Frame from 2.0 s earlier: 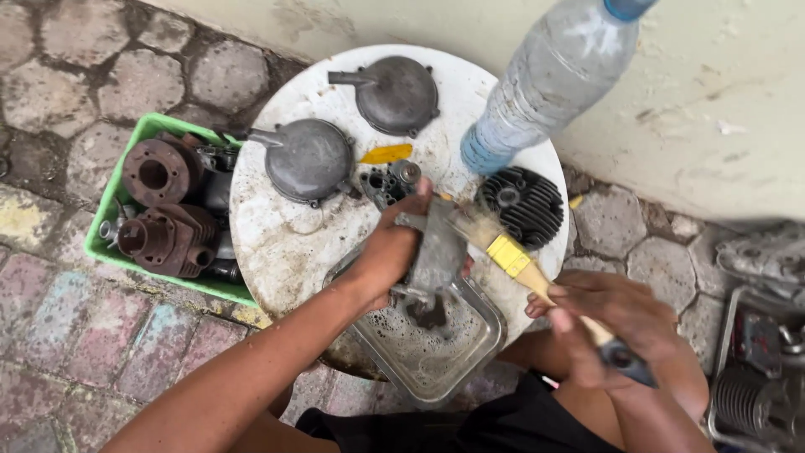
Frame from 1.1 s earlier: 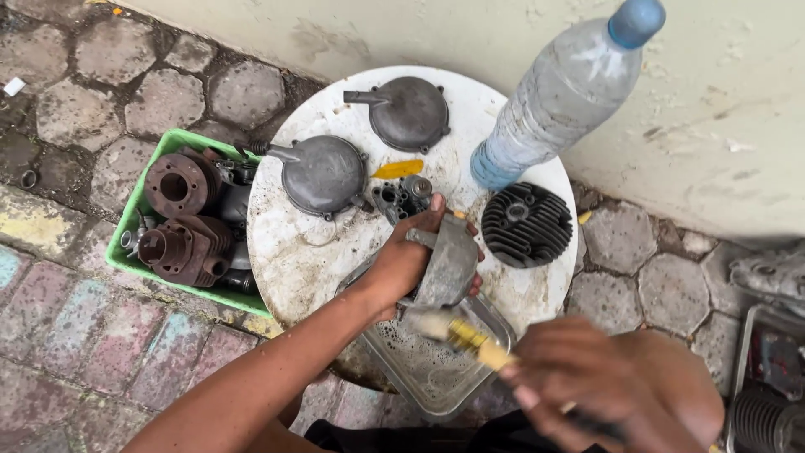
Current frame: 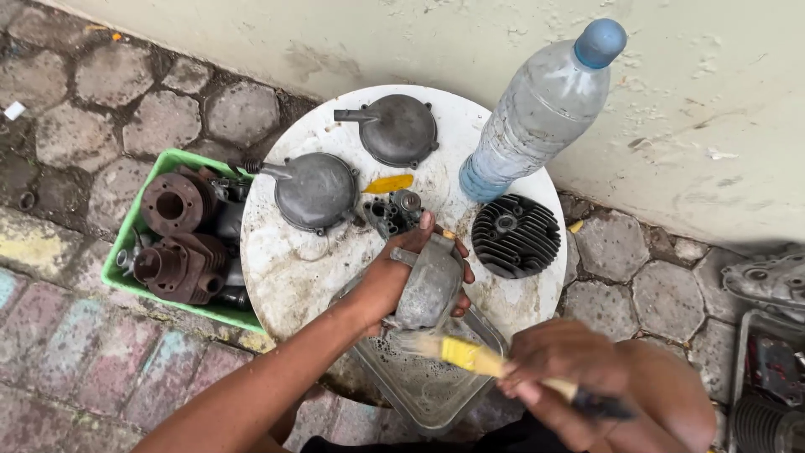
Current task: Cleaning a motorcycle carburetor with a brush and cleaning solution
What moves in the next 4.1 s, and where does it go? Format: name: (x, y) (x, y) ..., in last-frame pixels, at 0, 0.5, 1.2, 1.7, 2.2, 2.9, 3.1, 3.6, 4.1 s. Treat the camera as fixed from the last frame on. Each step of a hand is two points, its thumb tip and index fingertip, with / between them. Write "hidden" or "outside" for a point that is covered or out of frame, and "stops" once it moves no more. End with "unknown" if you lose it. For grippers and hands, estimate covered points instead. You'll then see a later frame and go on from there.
gray metal carburetor body: (428, 286) (436, 278) (419, 255) (413, 246) (422, 265) (417, 280) (421, 294) (425, 290) (444, 296)
wooden paintbrush with yellow ferrule: (511, 371) (558, 334) (542, 319) (554, 308) (543, 332) (536, 342) (529, 361) (552, 331) (553, 310)
left hand: (429, 217)/(464, 257) (428, 211)/(467, 247) (400, 211)/(440, 218) (410, 227)/(431, 224) (434, 241)/(429, 221) (417, 231)/(444, 258) (432, 257)/(437, 245) (433, 236)/(441, 245) (443, 260)/(429, 272)
right hand: (532, 387)/(523, 384) (575, 341)/(575, 332) (565, 324)/(565, 316) (574, 324)/(568, 321) (566, 334)/(592, 327) (555, 360)/(549, 355) (554, 377)/(557, 387) (576, 351)/(566, 339) (567, 330)/(563, 329)

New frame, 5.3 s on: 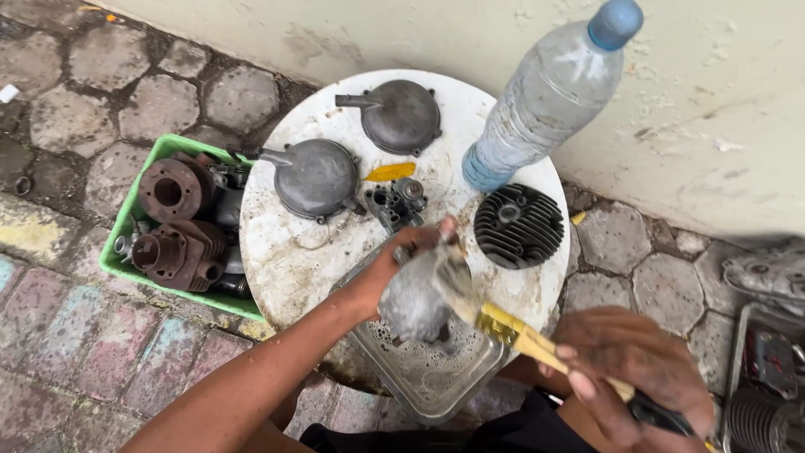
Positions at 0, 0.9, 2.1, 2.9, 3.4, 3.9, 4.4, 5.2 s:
gray metal carburetor body: (421, 294) (428, 287) (437, 255) (434, 243) (433, 241) (436, 242) (448, 243) (452, 248)
wooden paintbrush with yellow ferrule: (553, 355) (577, 314) (555, 297) (558, 299) (524, 334) (518, 316) (523, 311) (553, 306)
left hand: (435, 267)/(438, 241) (439, 262)/(441, 236) (436, 238)/(425, 207) (421, 197)/(433, 200) (421, 216)/(411, 193) (401, 202)/(402, 185) (427, 211)/(410, 191) (457, 232)/(431, 195)
right hand: (580, 362)/(588, 380) (602, 354)/(611, 369) (577, 306)/(569, 301) (577, 313)/(569, 312) (541, 339)/(538, 337) (530, 328)/(529, 319) (522, 337)/(547, 327) (562, 321)/(553, 308)

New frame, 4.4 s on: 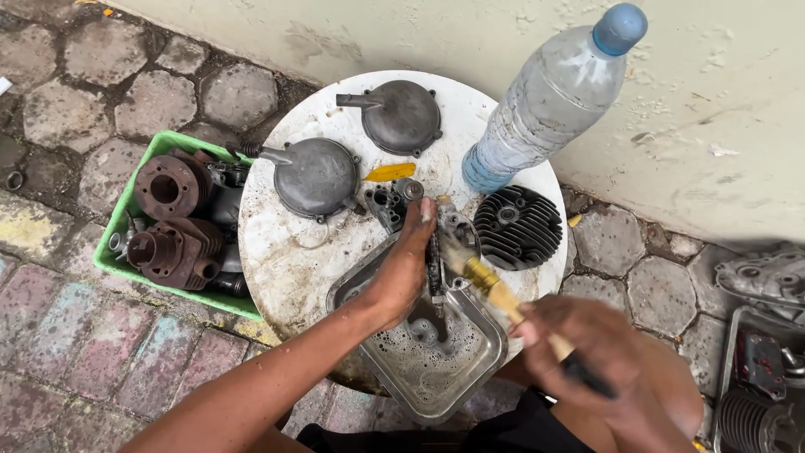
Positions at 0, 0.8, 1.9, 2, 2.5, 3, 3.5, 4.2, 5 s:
gray metal carburetor body: (449, 249) (454, 254) (457, 256) (456, 258) (461, 247) (454, 247) (454, 254) (465, 267) (456, 254)
wooden paintbrush with yellow ferrule: (526, 317) (554, 312) (571, 343) (569, 349) (570, 338) (547, 319) (549, 339) (521, 356) (549, 314)
left hand: (430, 217)/(411, 197) (460, 238)/(432, 201) (472, 230)/(449, 202) (470, 236)/(454, 205) (462, 243)/(439, 205) (439, 225)/(452, 222) (443, 229)/(453, 230) (450, 243)/(464, 247) (437, 232)/(450, 229)
right hand: (524, 343)/(550, 334) (563, 327)/(555, 314) (575, 351)/(578, 342) (571, 354)/(574, 345) (576, 349)/(568, 336) (548, 334)/(543, 330) (566, 343)/(558, 327) (534, 367)/(533, 381) (552, 344)/(547, 348)

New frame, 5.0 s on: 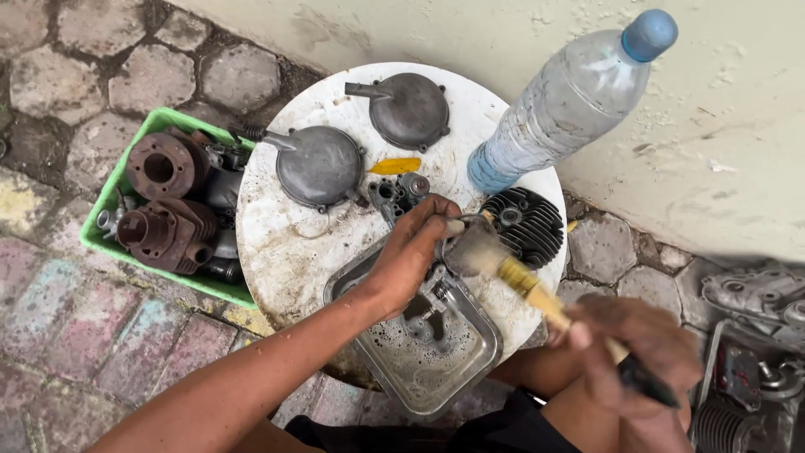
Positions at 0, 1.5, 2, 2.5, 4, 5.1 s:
gray metal carburetor body: (465, 252) (469, 247) (464, 247) (459, 245) (446, 241) (480, 267)
wooden paintbrush with yellow ferrule: (561, 317) (516, 362) (550, 324) (551, 336) (545, 310) (565, 320)
left hand: (448, 229)/(461, 227) (462, 221)/(462, 226) (454, 222)/(459, 221) (453, 212)/(443, 193) (451, 205)/(480, 220) (472, 240)/(481, 237)
right hand: (563, 347)/(556, 351) (530, 373)/(545, 386) (559, 347)/(563, 348) (564, 351)/(560, 344) (544, 339)/(557, 323) (574, 336)/(569, 330)

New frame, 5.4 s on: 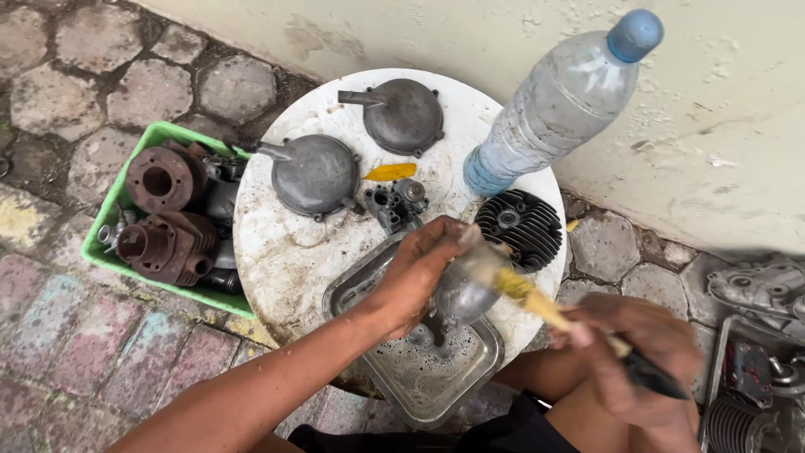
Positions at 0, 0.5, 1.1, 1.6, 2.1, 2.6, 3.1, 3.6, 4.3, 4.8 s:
gray metal carburetor body: (465, 284) (454, 270) (437, 257) (428, 264) (442, 284) (445, 287) (453, 279) (451, 275) (461, 281) (468, 287)
wooden paintbrush with yellow ferrule: (563, 322) (559, 326) (512, 348) (537, 351) (566, 352) (578, 353) (592, 330) (555, 372) (614, 340) (617, 323)
left hand: (466, 249)/(467, 245) (437, 209)/(463, 228) (424, 204)/(416, 186) (427, 210)/(440, 203) (452, 233)/(435, 213) (461, 237)/(456, 223) (474, 245)/(477, 257) (470, 251)/(468, 260) (497, 288)/(483, 272) (499, 309)/(488, 286)
right hand: (568, 327)/(559, 324) (563, 331)/(557, 331) (516, 366)/(513, 362) (555, 360)/(548, 353) (583, 364)/(574, 369) (598, 361)/(591, 364) (612, 350)/(595, 334) (593, 379)/(579, 379) (641, 338)/(638, 337) (641, 329)/(639, 325)

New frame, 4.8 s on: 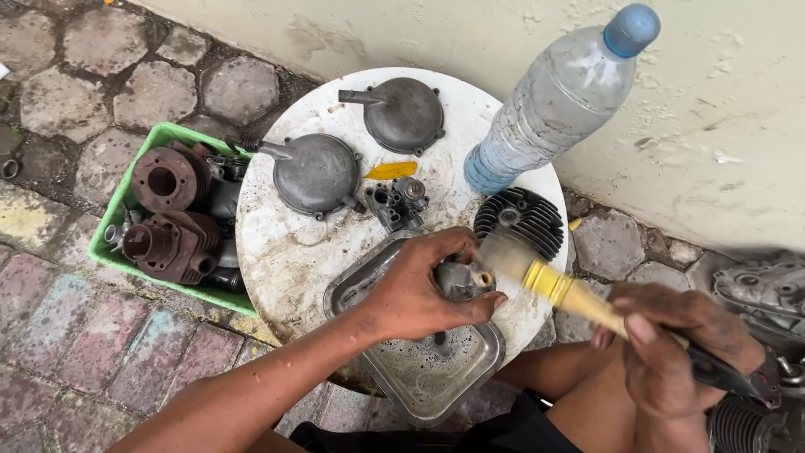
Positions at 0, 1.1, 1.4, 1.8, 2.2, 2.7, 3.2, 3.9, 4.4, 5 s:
gray metal carburetor body: (463, 282) (469, 301) (469, 305) (467, 302) (467, 308) (465, 307) (463, 304) (463, 302) (466, 312) (469, 316)
wooden paintbrush with yellow ferrule: (611, 317) (594, 338) (591, 343) (598, 341) (593, 364) (589, 353) (604, 344) (602, 343) (583, 356) (579, 352)
left hand: (493, 304)/(483, 281) (492, 332)/(491, 295) (492, 338)/(488, 296) (495, 330)/(496, 290) (494, 346)/(494, 300) (493, 332)/(490, 299) (489, 335)/(489, 296) (488, 334)/(486, 294) (486, 348)/(483, 305) (491, 343)/(484, 305)
right hand: (635, 323)/(633, 319) (622, 352)/(612, 339) (615, 351)/(608, 352) (618, 349)/(613, 340) (630, 377)/(615, 357) (614, 356)/(607, 355) (644, 359)/(627, 342) (640, 352)/(626, 336) (596, 352)/(587, 348) (584, 355)/(577, 356)

